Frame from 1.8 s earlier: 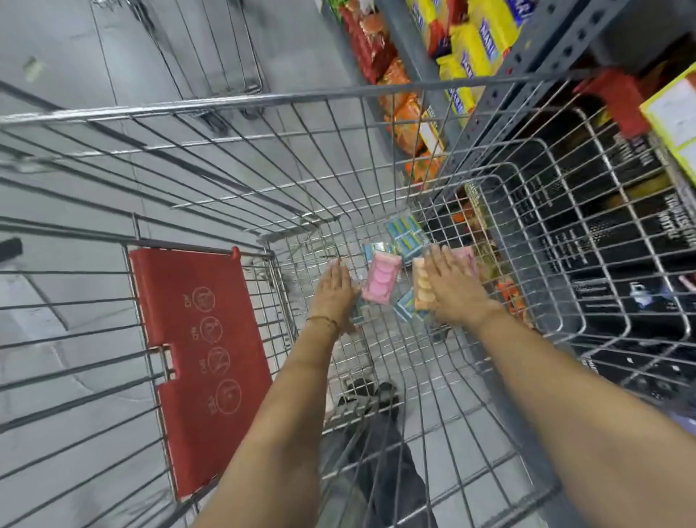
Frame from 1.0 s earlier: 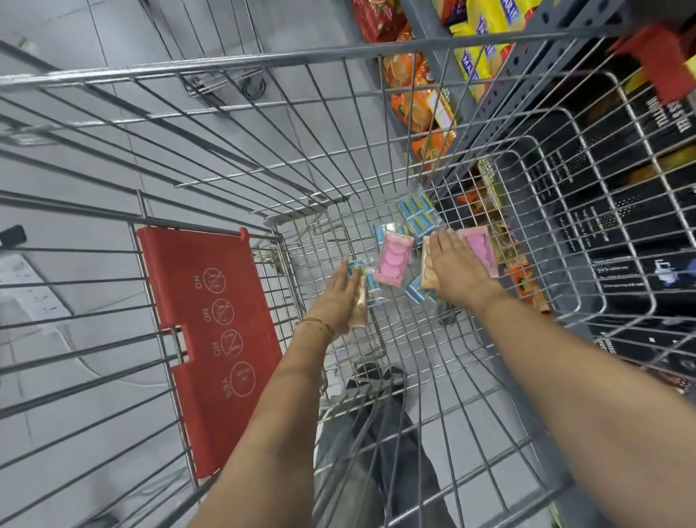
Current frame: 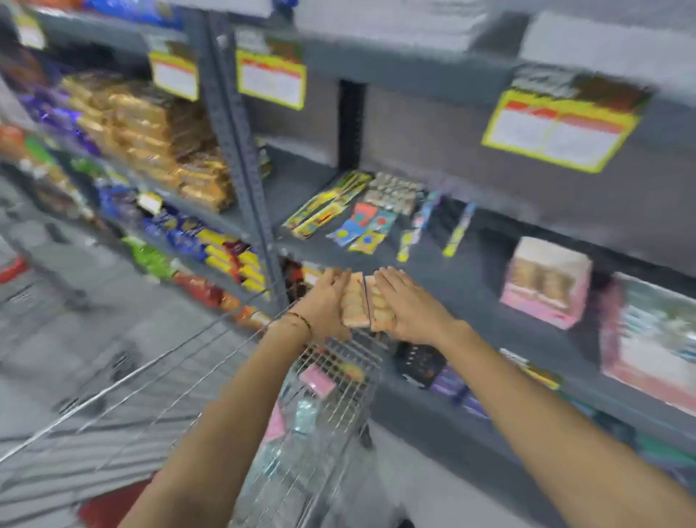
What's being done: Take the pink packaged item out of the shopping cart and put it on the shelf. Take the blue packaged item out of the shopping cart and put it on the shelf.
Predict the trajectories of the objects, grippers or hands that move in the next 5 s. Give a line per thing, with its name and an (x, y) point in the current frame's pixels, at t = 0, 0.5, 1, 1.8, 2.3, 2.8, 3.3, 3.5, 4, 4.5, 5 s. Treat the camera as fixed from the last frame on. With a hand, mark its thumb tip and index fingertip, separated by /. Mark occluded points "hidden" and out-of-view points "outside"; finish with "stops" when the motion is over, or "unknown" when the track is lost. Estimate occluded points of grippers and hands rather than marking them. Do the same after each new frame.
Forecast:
pink eraser pack: (274, 422) hidden hidden hidden (278, 419) (279, 413) (342, 320) (427, 284) (535, 270) (527, 264) (524, 263)
pink eraser pack: (318, 380) (318, 380) (318, 380) (318, 380) (311, 386) (311, 385) (367, 317) (457, 287) (571, 280) (557, 276) hidden
pale orange eraser pack: (355, 302) (534, 265) (524, 271) hidden hidden hidden (522, 269) (522, 269) hidden hidden hidden
orange eraser pack: (380, 304) (562, 280) (553, 282) hidden hidden hidden (555, 284) (555, 284) hidden hidden hidden
left hand: (353, 335)/(344, 271) (521, 284)/(541, 239) (509, 277)/(520, 237) (280, 404)/(254, 363) (268, 447)/(264, 398) (272, 434)/(264, 388) (342, 348)/(336, 288) (430, 313)/(431, 256) (532, 279)/(553, 240) (512, 277)/(520, 225) (311, 345)/(289, 303)
right hand: (381, 327)/(376, 272) (559, 305)/(567, 261) (550, 296)/(549, 254) (307, 385)/(288, 351) (327, 388)/(299, 368) (319, 403)/(300, 372) (370, 345)/(367, 298) (457, 321)/(459, 269) (565, 304)/(574, 266) (557, 292)/(562, 256) (351, 314)/(336, 286)

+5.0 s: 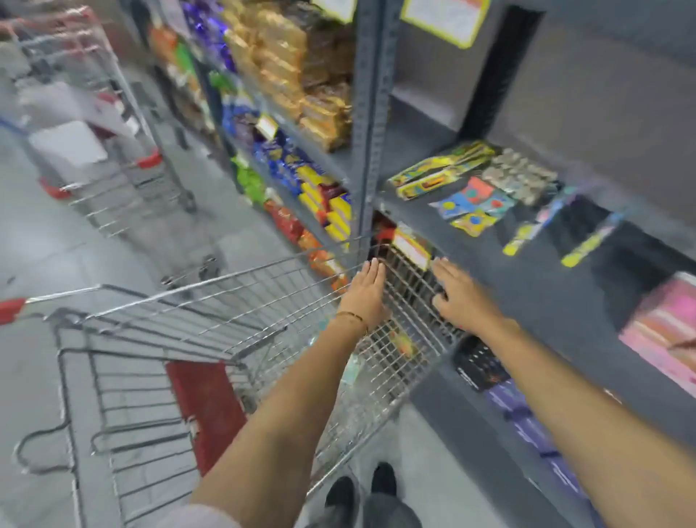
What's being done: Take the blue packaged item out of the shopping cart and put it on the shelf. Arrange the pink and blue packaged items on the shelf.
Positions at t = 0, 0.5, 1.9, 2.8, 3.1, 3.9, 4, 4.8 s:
blue striped pack: (330, 328) (330, 328) (399, 311) outside outside outside outside hidden
blue striped pack: (312, 338) (312, 338) (378, 311) outside outside outside stops
blue striped pack: (351, 370) (351, 370) (351, 370) (351, 370) (351, 370) (351, 370) (350, 370) (337, 370)
left hand: (388, 307)/(379, 259) (317, 356)/(299, 320) (377, 334)/(372, 288) outside outside outside (627, 349)/(625, 285) (313, 385)/(293, 349)
right hand: (442, 291)/(434, 258) (342, 331)/(327, 306) (401, 329)/(402, 283) outside outside outside (652, 353)/(659, 319) (327, 369)/(344, 346)

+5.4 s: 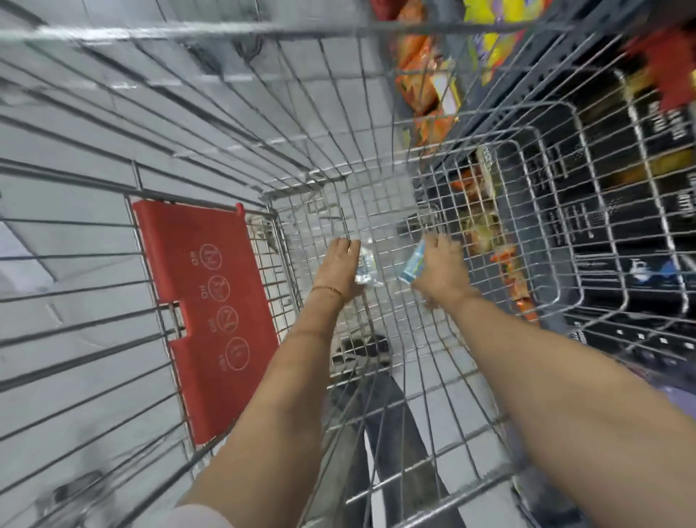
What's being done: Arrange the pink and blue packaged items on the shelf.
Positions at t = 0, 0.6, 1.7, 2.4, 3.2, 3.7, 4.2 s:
blue striped pack: (414, 262) outside outside outside outside outside outside
blue striped pack: (365, 265) outside hidden outside outside outside outside
left hand: (363, 283)/(356, 238) outside unknown
right hand: (413, 283)/(429, 238) outside outside outside outside outside outside

